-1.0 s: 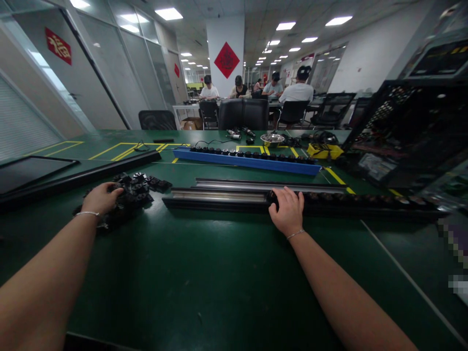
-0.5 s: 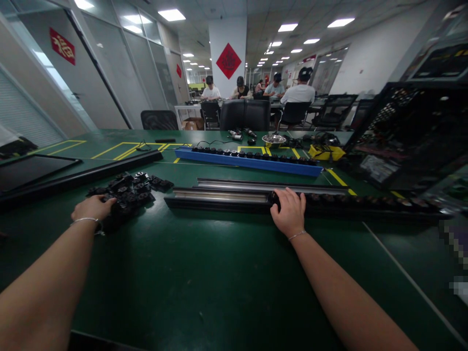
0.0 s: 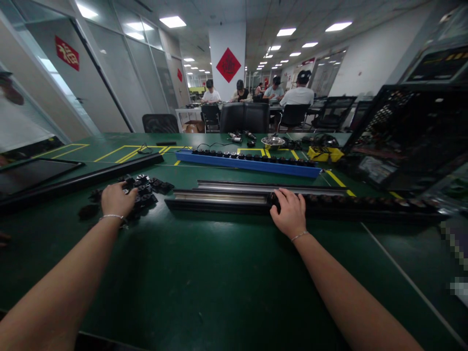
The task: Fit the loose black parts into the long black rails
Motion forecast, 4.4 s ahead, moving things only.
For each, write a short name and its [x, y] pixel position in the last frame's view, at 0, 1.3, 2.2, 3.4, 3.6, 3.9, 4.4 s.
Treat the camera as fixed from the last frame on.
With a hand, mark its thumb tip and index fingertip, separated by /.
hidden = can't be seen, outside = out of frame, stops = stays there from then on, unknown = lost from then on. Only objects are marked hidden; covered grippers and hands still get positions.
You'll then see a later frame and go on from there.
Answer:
small black plastic part: [272, 199] [268, 199] [257, 197] [230, 195] [227, 196] [219, 195] [208, 196]
left hand: [137, 190]/[126, 184] [273, 201]/[267, 193] [260, 200]/[257, 192] [232, 199]/[230, 191] [228, 198]/[228, 191] [221, 198]/[221, 190] [211, 197]/[211, 190]
right hand: [275, 205]/[275, 191] [284, 209]/[283, 191] stops

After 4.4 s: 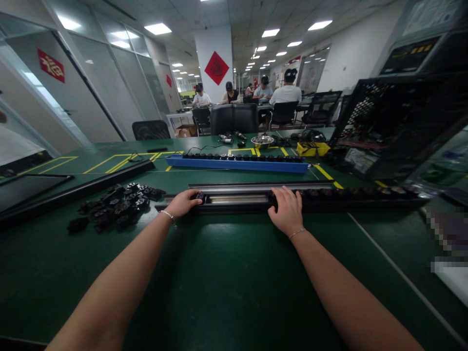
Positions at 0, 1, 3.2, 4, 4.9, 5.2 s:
small black plastic part: [199, 199] [176, 198] hidden hidden hidden hidden
small black plastic part: hidden hidden [273, 198] [274, 195] [266, 196] [263, 195]
left hand: [202, 200]/[202, 193] [180, 200]/[180, 193] unknown
right hand: [274, 206]/[272, 189] [274, 206]/[272, 189] [274, 206]/[273, 190] [281, 205]/[281, 187] [283, 207]/[281, 187] [282, 207]/[277, 191]

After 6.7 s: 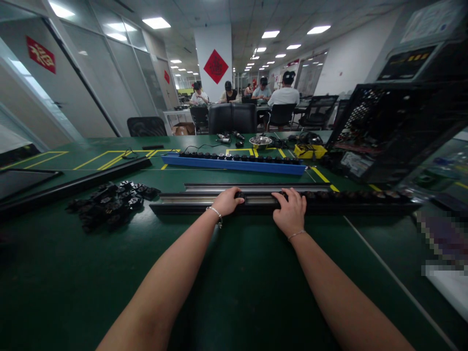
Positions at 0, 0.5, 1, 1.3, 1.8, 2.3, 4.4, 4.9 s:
small black plastic part: [240, 197] [234, 197] [226, 197] [220, 196] [212, 197] [201, 196] [154, 196] [139, 206]
left hand: [243, 200]/[241, 192] [237, 200]/[236, 193] [228, 200]/[228, 193] [222, 200]/[223, 193] [212, 200]/[214, 193] [202, 200]/[204, 193] [155, 199]/[159, 193] [136, 209]/[139, 203]

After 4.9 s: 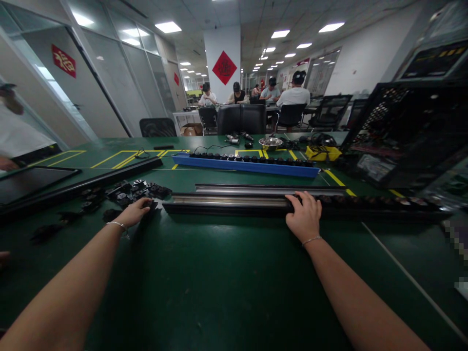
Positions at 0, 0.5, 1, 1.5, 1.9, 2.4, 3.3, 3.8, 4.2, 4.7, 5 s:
small black plastic part: hidden [290, 201] [296, 202] [290, 202] [282, 202] [275, 200] [261, 201] [258, 199] [256, 199] [253, 199] [251, 199]
right hand: [293, 213]/[287, 197] [294, 213]/[291, 193] [303, 210]/[304, 196] [297, 211]/[293, 203] [292, 212]/[286, 202] [287, 214]/[279, 203] [275, 218]/[267, 202] [279, 221]/[271, 203] stops

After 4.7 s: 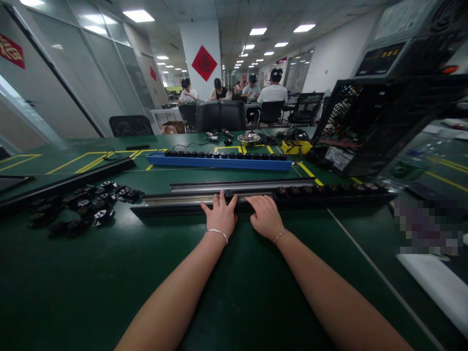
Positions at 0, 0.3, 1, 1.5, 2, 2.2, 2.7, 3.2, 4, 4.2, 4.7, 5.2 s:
small black plastic part: [229, 195] [227, 195] [211, 196] [206, 195] [195, 197] [189, 197] [178, 198] [170, 199] [149, 201] [144, 202] [137, 204] [127, 210]
left hand: [234, 214]/[237, 195] [233, 214]/[235, 195] [217, 213]/[219, 196] [212, 214]/[213, 196] [201, 214]/[203, 196] [195, 214]/[197, 197] [183, 215]/[184, 197] [175, 215]/[177, 198] [155, 216]/[155, 199] [150, 216]/[151, 199] [149, 216]/[143, 199] [135, 217]/[129, 202]

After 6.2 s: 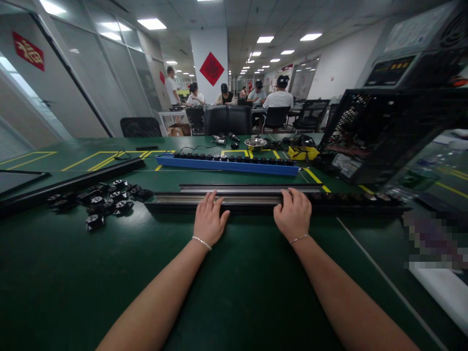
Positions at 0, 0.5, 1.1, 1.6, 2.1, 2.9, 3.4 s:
small black plastic part: [284, 199] [279, 199] [276, 201] [265, 200] [256, 200] [255, 199] [243, 199]
left hand: [225, 210]/[221, 197] [221, 219]/[221, 201] [219, 218]/[223, 202] [219, 218]/[224, 202] [239, 227]/[249, 209] [261, 216]/[262, 199] [249, 218]/[251, 198]
right hand: [281, 205]/[280, 192] [279, 205]/[279, 193] [278, 207]/[277, 195] [270, 210]/[265, 195] [264, 212]/[258, 195] [270, 213]/[265, 195] [270, 212]/[265, 197]

